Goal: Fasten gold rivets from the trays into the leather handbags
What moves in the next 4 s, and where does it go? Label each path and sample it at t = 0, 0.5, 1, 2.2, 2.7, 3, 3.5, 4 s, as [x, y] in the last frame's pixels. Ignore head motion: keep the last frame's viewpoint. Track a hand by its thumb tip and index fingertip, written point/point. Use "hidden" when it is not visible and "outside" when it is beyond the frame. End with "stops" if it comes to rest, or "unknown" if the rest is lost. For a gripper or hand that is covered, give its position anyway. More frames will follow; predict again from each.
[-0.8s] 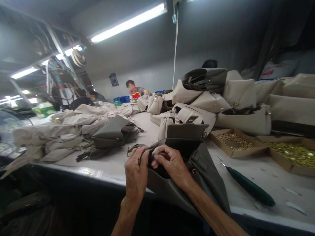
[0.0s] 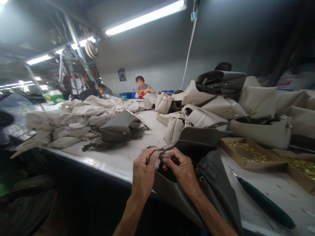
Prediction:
dark olive leather handbag: [194, 180] [193, 179] [197, 180] [193, 179] [182, 171] [184, 179] [175, 181] [174, 204]
left hand: [156, 151]/[159, 149] [157, 152]/[159, 151] [157, 151]/[157, 150] [163, 156]/[162, 150] [156, 143]/[158, 136] [175, 129]/[177, 117] [185, 143]/[189, 135] [188, 155]/[187, 168]
right hand: [163, 157]/[164, 161] [162, 156]/[168, 158] [162, 155]/[170, 158] [162, 153]/[168, 155] [210, 143]/[209, 145] [309, 126]/[289, 132] [194, 157]/[193, 141] [186, 163]/[178, 149]

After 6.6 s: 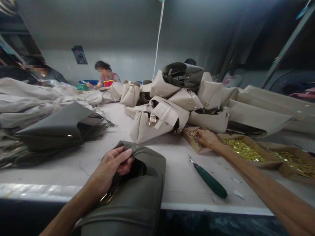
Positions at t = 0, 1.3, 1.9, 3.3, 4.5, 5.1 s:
dark olive leather handbag: [132, 193] [123, 220] [122, 225] [122, 225] [136, 202] [141, 198]
small gold rivet: hidden hidden hidden hidden [169, 151] [142, 153]
left hand: [135, 150]/[130, 160] [136, 154]/[131, 163] [137, 156]/[130, 166] [135, 156]/[130, 170] [136, 157]/[132, 164] [137, 157]/[140, 160]

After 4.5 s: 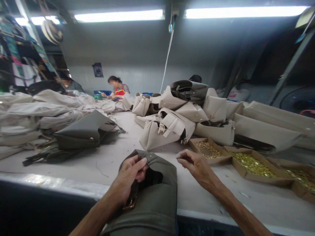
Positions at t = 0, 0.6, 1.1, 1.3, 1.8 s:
small gold rivet: [177, 158] [155, 157] [153, 158] stops
left hand: [151, 158]/[146, 165] [152, 159]/[152, 163] stops
right hand: [179, 161]/[178, 162] [156, 156]/[156, 157] [157, 158]/[156, 160] [155, 158]/[157, 161] [153, 159]/[156, 159]

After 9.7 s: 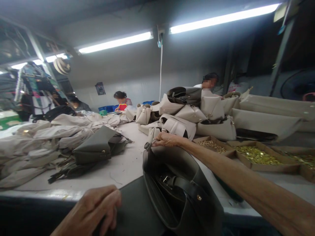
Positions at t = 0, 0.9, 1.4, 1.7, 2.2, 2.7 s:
dark olive leather handbag: [170, 197] [179, 192] [176, 195] [175, 198] [174, 193] [173, 189]
left hand: [127, 188]/[121, 203] [154, 152]/[152, 145] [153, 147]/[156, 142] [149, 149]/[155, 149] [152, 153]/[160, 151] [158, 153]/[164, 150]
right hand: [153, 146]/[161, 146] [162, 149]/[170, 150] [164, 167]/[163, 167] [165, 162]/[164, 164] [175, 154]/[176, 161] [166, 154]/[165, 158]

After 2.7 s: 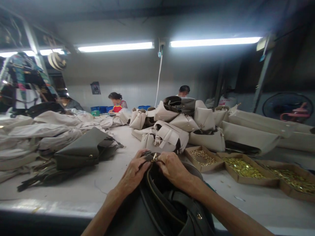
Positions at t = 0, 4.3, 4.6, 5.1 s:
dark olive leather handbag: [162, 202] [171, 188] [177, 193] [169, 201]
gold metal fastener: hidden hidden [184, 150] [155, 154]
left hand: [150, 161]/[156, 159] [151, 162]/[155, 159] [154, 158]/[158, 154] [151, 158]/[155, 152]
right hand: [158, 163]/[157, 167] [230, 147]/[229, 153] [187, 147]/[188, 152] [154, 152]/[159, 155]

